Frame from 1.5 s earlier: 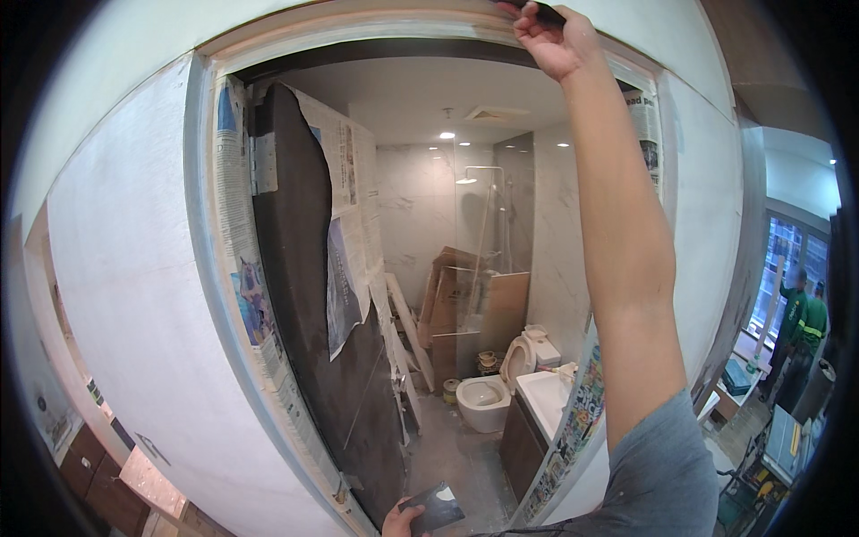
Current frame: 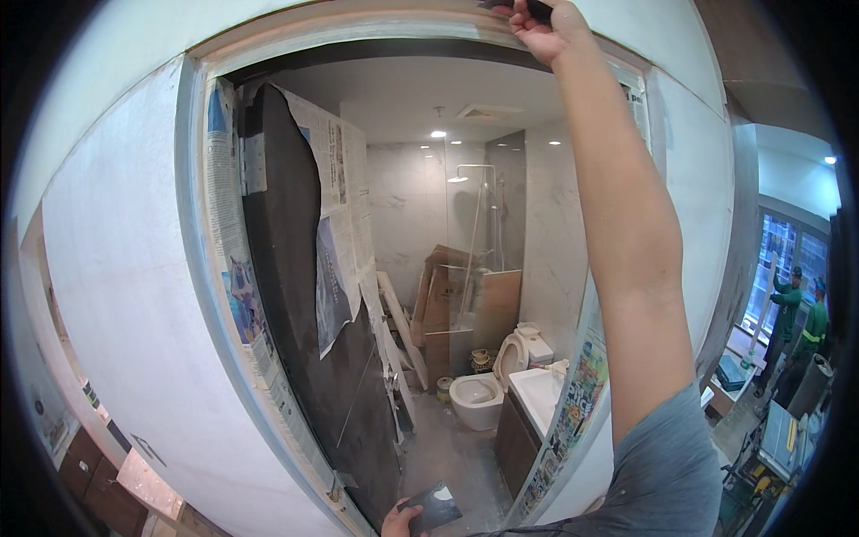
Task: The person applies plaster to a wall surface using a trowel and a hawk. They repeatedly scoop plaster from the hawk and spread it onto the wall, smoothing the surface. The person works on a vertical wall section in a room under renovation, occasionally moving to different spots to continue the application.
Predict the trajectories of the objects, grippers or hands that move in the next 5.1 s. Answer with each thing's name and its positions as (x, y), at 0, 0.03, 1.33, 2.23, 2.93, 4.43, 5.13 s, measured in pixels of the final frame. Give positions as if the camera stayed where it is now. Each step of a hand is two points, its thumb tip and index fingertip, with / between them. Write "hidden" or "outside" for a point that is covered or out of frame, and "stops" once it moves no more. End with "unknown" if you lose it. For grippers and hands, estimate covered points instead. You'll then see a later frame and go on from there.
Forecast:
flat steel scraper blade: (521, 7) (525, 8) (524, 13) (536, 10) (463, 15) (471, 374) (560, 73)
steel scraper blade with plaster dab: (431, 510) (431, 510) (438, 517) (432, 518) (425, 517) (394, 398) (431, 436)
left hand: (417, 506)/(423, 499) (418, 507)/(423, 500) (426, 513)/(428, 508) (416, 514)/(417, 513) (411, 515)/(412, 518) (387, 389)/(391, 364) (417, 433)/(418, 416)
right hand: (532, 0)/outside (537, 2)/outside (540, 7)/(531, 7) (541, 6)/(535, 5) (472, 6)/(474, 6) (495, 370)/(461, 374) (557, 74)/(554, 68)

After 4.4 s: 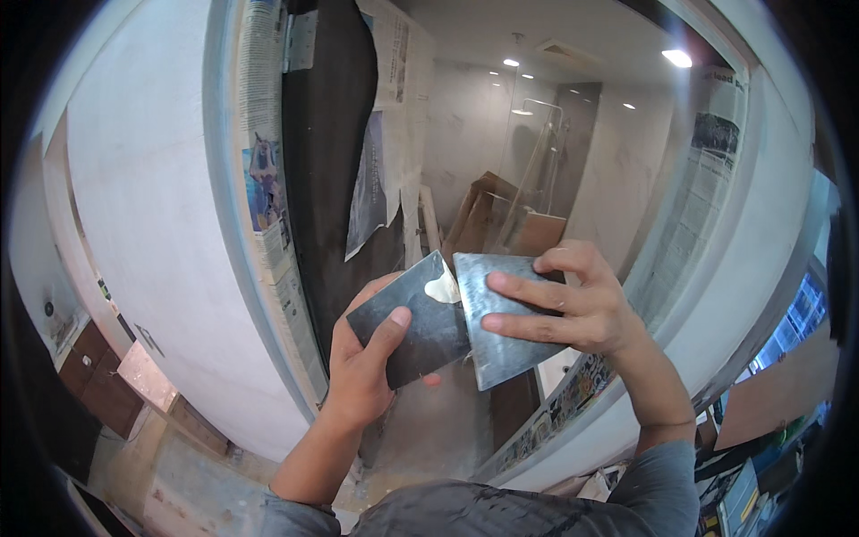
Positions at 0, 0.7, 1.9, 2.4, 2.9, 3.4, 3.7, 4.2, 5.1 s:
flat steel scraper blade: (507, 314) (671, 19) outside outside outside outside outside outside (694, 13)
steel scraper blade with plaster dab: (411, 321) (440, 372) (419, 441) (424, 439) (419, 440) (425, 438) (425, 440) (419, 440) (413, 432)
left hand: (405, 309)/(417, 279) (426, 366)/(431, 345) (409, 434)/(414, 424) (410, 433)/(416, 427) (408, 434)/(412, 428) (413, 429)/(416, 431) (412, 430)/(415, 430) (405, 432)/(409, 430) (399, 425)/(405, 424)
right hand: (535, 316)/(497, 310) (669, 18)/(665, 12) outside outside outside outside outside outside (703, 14)/(698, 9)

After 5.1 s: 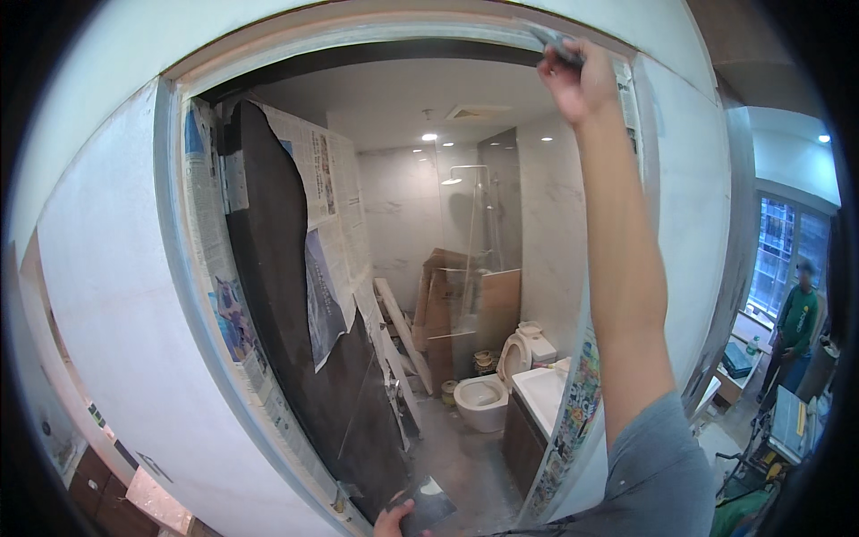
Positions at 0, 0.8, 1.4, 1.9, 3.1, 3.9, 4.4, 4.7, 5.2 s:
flat steel scraper blade: (554, 46) (461, 356) (466, 398) (538, 91) (555, 23) (506, 10) (559, 27) (523, 31) (562, 23)
steel scraper blade with plaster dab: (423, 506) (386, 427) (412, 431) (431, 492) (429, 504) (430, 505) (428, 502) stops
left hand: (408, 503)/(414, 501) (370, 426)/(371, 401) (393, 448)/(417, 430) (428, 501)/(434, 485) (428, 514)/(430, 496) (430, 512)/(431, 494) (429, 512)/(429, 494) (427, 511)/(428, 494) (421, 512)/(421, 494)
right hand: (562, 42)/(558, 38) (472, 378)/(450, 348) (478, 391)/(453, 385) (555, 99)/(544, 92) (558, 8)/(543, 6) (522, 3)/(507, 2) (561, 24)/(554, 22) (541, 23)/(532, 22) (570, 12)/(558, 10)

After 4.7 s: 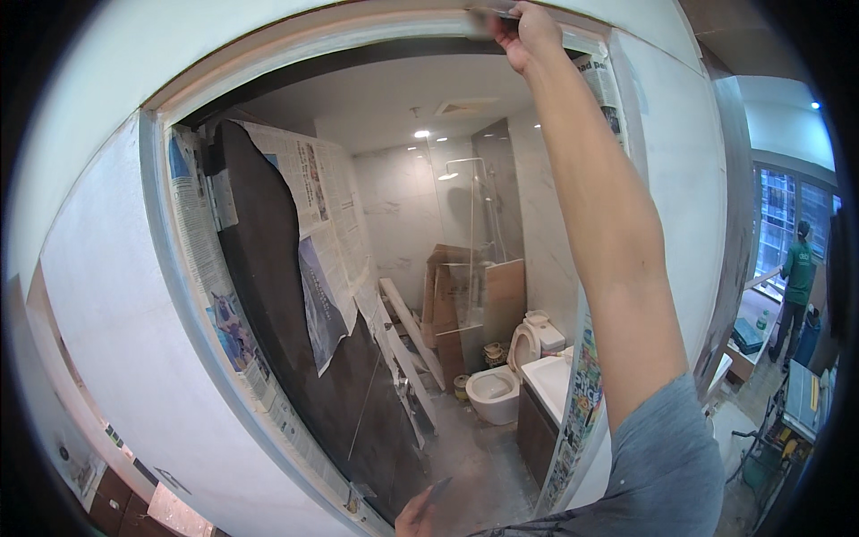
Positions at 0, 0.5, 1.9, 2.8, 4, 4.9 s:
flat steel scraper blade: (497, 17) (538, 5) (447, 14) (499, 418) (543, 45) (519, 20)
steel scraper blade with plaster dab: (434, 497) (429, 496) (431, 499) (428, 407) (425, 455) (394, 507)
left hand: (434, 506)/(436, 489) (428, 507)/(429, 490) (432, 510)/(432, 492) (397, 405)/(412, 382) (418, 468)/(421, 453) (397, 513)/(393, 499)
right hand: (514, 8)/(505, 7) outside outside/(449, 1) (477, 413)/(477, 404) (555, 46)/(545, 42) outside

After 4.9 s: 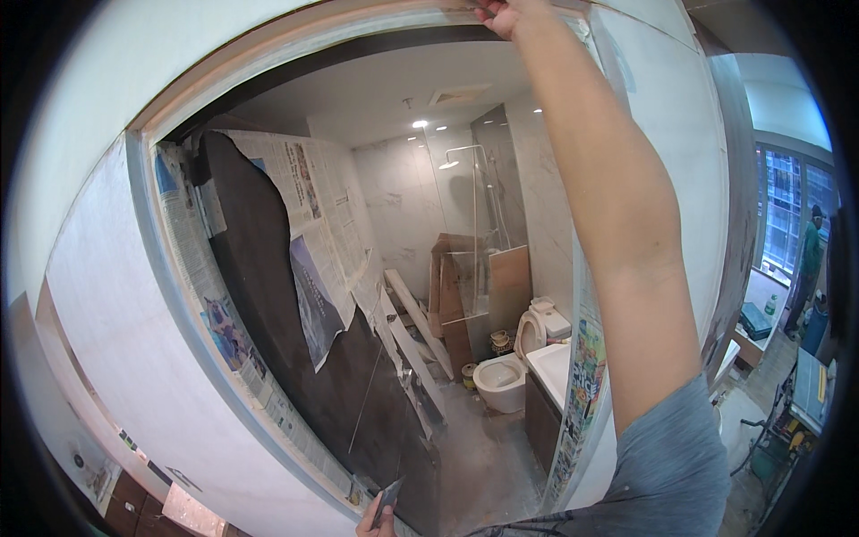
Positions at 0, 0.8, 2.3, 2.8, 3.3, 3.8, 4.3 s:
flat steel scraper blade: (489, 4) (460, 6) (512, 1) (547, 2) outside (479, 9) outside
right hand: outside outside outside outside outside (505, 1)/(498, 2) outside

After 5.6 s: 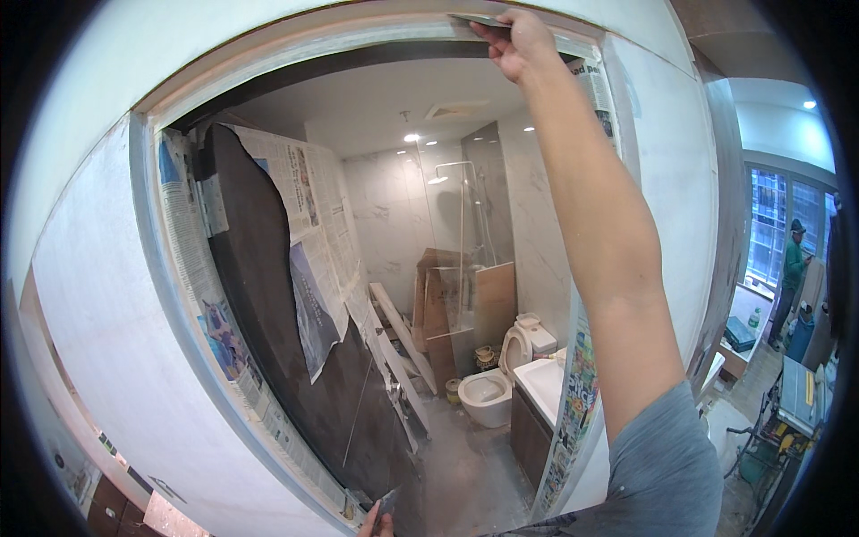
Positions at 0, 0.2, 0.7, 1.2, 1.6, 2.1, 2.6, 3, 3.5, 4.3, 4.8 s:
flat steel scraper blade: (483, 23) (468, 13) (537, 15) (517, 12) (542, 89) (450, 435) (518, 473) (541, 527) (641, 523) (691, 505) (716, 431)
steel scraper blade with plaster dab: (384, 509) (386, 511) (386, 508) (393, 506) (376, 495) (416, 449) (466, 517) (475, 496) (595, 514) (678, 496) (676, 458)
left hand: (386, 516)/(383, 503) (394, 521)/(387, 506) (390, 515)/(388, 502) (396, 517)/(388, 506) (370, 497)/(365, 483) (401, 445)/(407, 425) (458, 500)/(470, 494) (469, 483)/(478, 478) (594, 506)/(596, 502) (682, 489)/(681, 494) (677, 448)/(678, 453)
right hand: (502, 21)/(495, 18) (490, 4)/(477, 2) (538, 9)/(530, 7) (531, 5)/(519, 3) (564, 99)/(557, 81) (454, 447)/(435, 422) (526, 458)/(511, 462) (548, 515)/(536, 513) (637, 529)/(634, 514) (690, 518)/(691, 498) (718, 429)/(716, 428)

